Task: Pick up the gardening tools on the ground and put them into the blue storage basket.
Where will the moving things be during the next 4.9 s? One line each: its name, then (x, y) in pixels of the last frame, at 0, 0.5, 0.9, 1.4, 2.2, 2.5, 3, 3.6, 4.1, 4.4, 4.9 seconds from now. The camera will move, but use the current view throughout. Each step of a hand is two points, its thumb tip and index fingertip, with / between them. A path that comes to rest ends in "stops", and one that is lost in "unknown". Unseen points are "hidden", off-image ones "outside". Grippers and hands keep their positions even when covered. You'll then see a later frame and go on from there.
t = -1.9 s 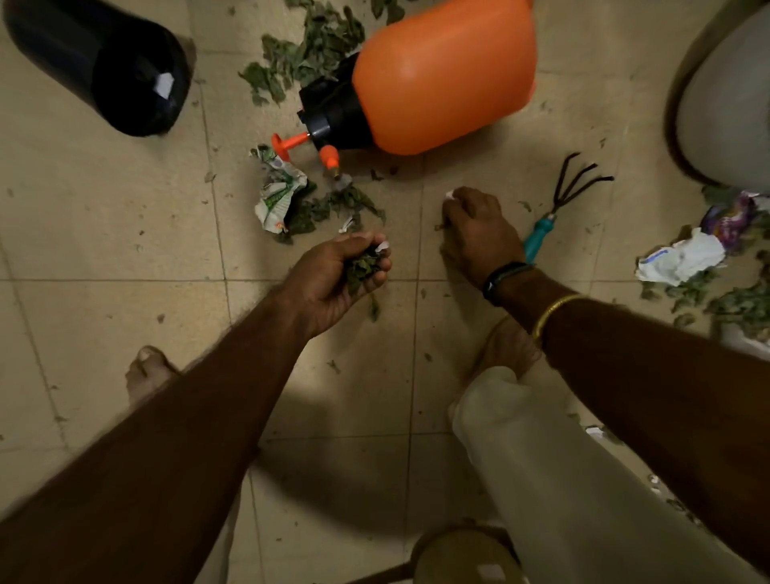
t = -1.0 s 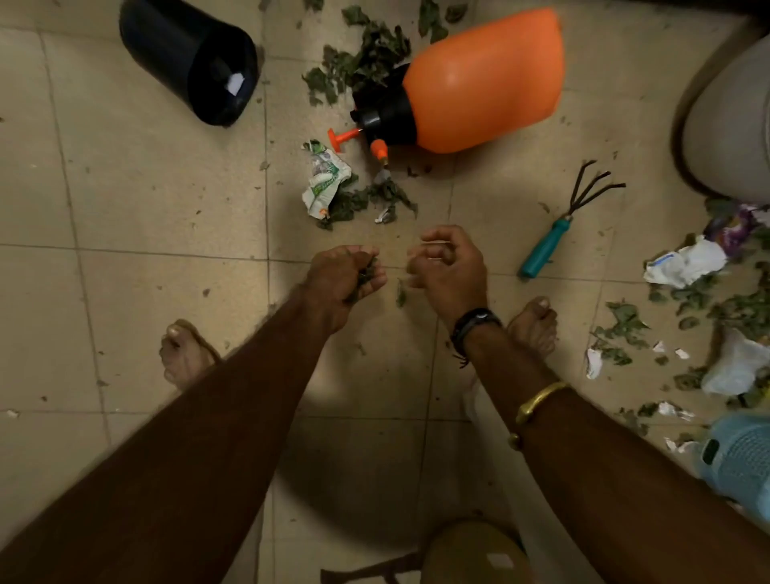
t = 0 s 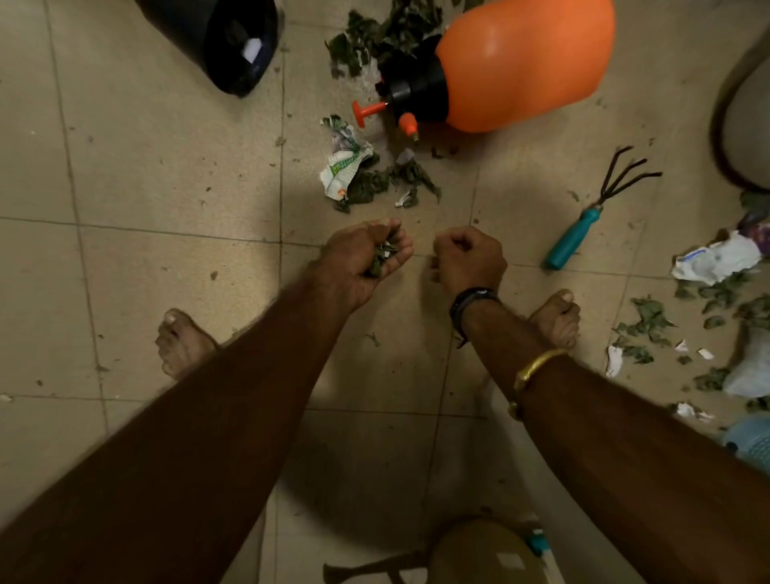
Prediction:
handful of leaves and paper bits: (381, 255) (375, 260) (353, 232) (362, 226) (294, 237) (290, 232) hidden hidden hidden hidden hidden
crumpled white and green wrapper: (344, 165) (344, 165) (344, 165) (344, 165) (364, 212) (402, 212) hidden hidden hidden hidden hidden
left hand: (391, 227)/(401, 228) (387, 230)/(395, 234) (363, 203)/(371, 205) (362, 203)/(371, 210) (299, 218)/(304, 214) (288, 214)/(299, 210) unknown
right hand: (441, 238)/(435, 239) (395, 231)/(396, 240) (413, 197)/(413, 161) (381, 223)/(375, 210) (371, 209)/(366, 205) (385, 221)/(398, 200) unknown

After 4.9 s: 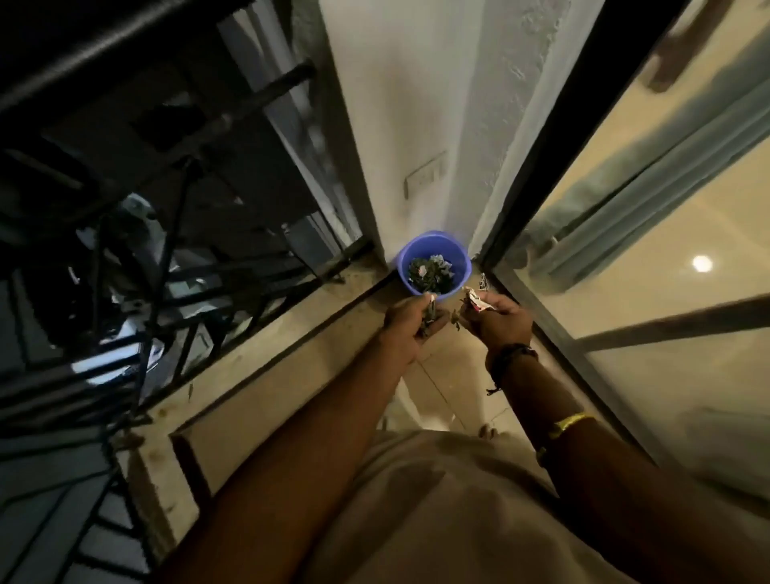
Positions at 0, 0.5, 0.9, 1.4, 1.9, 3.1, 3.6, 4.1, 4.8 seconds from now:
handful of leaves and paper bits: (430, 313) (423, 260) (434, 263) hidden hidden hidden hidden hidden hidden
crumpled white and green wrapper: (478, 301) (451, 255) hidden hidden hidden hidden hidden hidden hidden
left hand: (437, 301)/(439, 301) (425, 250)/(424, 254) (435, 242)/(430, 252) (451, 234)/(456, 234) (479, 301)/(483, 302) outside outside outside outside
right hand: (466, 313)/(470, 301) (441, 259)/(448, 256) (444, 265)/(452, 259) (480, 250)/(488, 242) (516, 330)/(530, 323) outside outside outside outside

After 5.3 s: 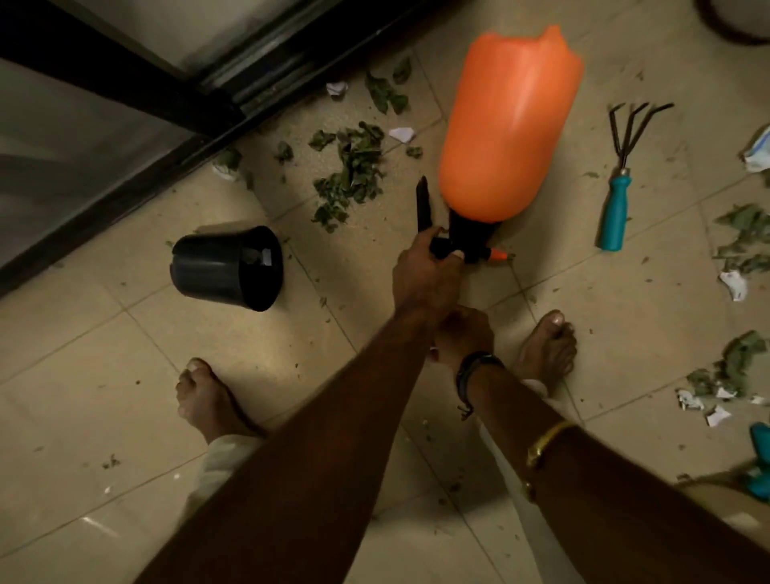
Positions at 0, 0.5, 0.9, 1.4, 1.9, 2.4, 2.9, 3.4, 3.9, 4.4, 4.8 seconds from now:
orange pump sprayer: (502, 144) (497, 140) (517, 128) (515, 131) (484, 133) (518, 148) (492, 142) (482, 181) (483, 170) (486, 178) (511, 179)
bunch of green leaves: (351, 171) (351, 171) (348, 162) (347, 196) (331, 196) (341, 227) (346, 228) (326, 276) (330, 281) (321, 279) (324, 286)
left hand: (457, 250)/(437, 229) (322, 206)/(334, 194) (309, 190)/(315, 179) (325, 182)/(348, 184) (302, 178)/(316, 172) (313, 211)/(327, 203) (325, 212)/(340, 207) (314, 261)/(318, 251) (315, 264)/(322, 254) (313, 277)/(320, 256) (315, 284)/(315, 262)
right hand: (429, 320)/(424, 320) (351, 182)/(373, 155) (341, 182)/(363, 131) (354, 198)/(344, 188) (374, 121)/(371, 83) (396, 162)/(385, 145) (358, 196)/(348, 187) (351, 247)/(346, 178) (365, 243)/(357, 238) (321, 260)/(320, 226) (335, 227)/(329, 226)

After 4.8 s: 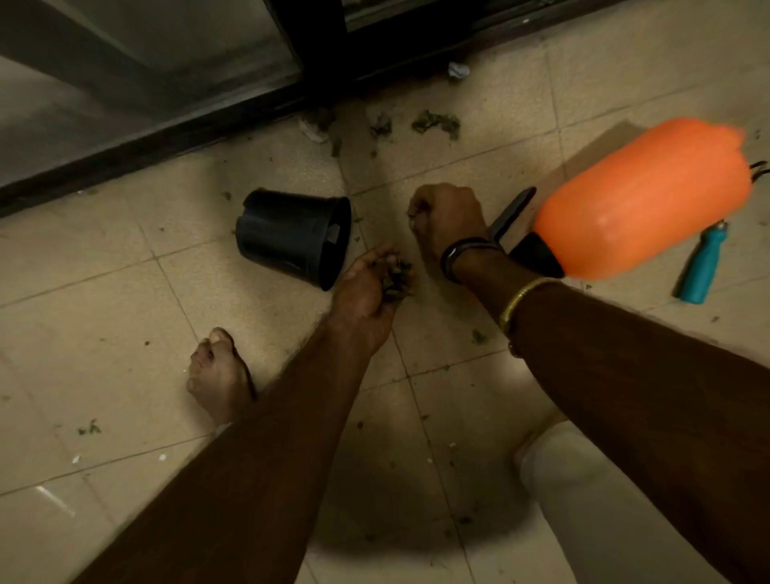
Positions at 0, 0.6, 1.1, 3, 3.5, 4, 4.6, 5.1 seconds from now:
bunch of green leaves: (396, 278) (405, 218) (403, 241) hidden hidden (346, 378) outside hidden
left hand: (389, 274)/(394, 250) (398, 206)/(406, 189) (397, 227)/(403, 212) unknown
right hand: (418, 217)/(411, 215) (450, 126)/(441, 88) (424, 115)/(412, 98) (383, 226)/(373, 226) (365, 186)/(372, 183) (435, 309)/(411, 294) unknown

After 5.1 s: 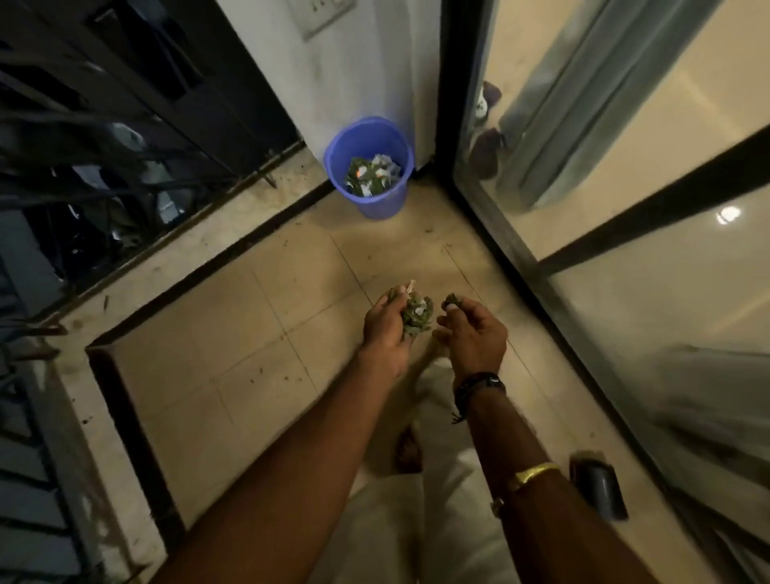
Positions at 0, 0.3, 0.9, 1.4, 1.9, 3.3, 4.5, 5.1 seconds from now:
black plastic pot: (598, 488) (598, 488) (598, 488) (598, 488) (598, 488) (598, 488) (614, 522) (585, 478)
bunch of green leaves: (416, 313) (385, 223) (359, 137) hidden hidden hidden hidden hidden
left hand: (403, 293)/(407, 290) (373, 209)/(381, 205) (351, 114)/(353, 134) (365, 121)/(372, 127) (448, 216)/(449, 221) outside/(693, 582) (601, 532)/(645, 535) (574, 492)/(613, 479)
right hand: (453, 310)/(448, 303) (408, 212)/(401, 205) (371, 129)/(364, 118) (392, 137)/(393, 129) (477, 261)/(483, 253) outside (619, 536)/(616, 528) (601, 547)/(603, 546)

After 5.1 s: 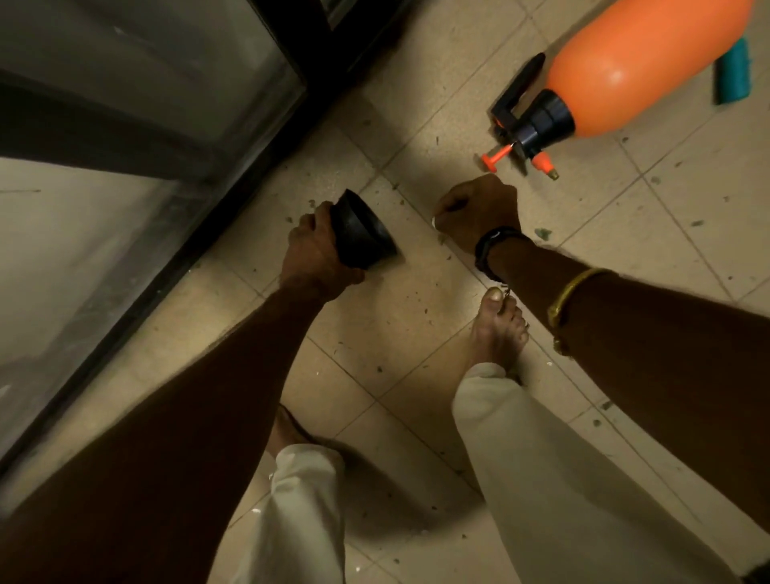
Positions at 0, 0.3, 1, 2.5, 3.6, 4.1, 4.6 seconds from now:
black plastic pot: (356, 231) (361, 243) (347, 254) (347, 254) (347, 254) (347, 254) hidden
small white paper scrap: (434, 223) (435, 241) hidden hidden hidden hidden hidden
right hand: (442, 221)/(439, 217) (432, 245)/(441, 233) unknown

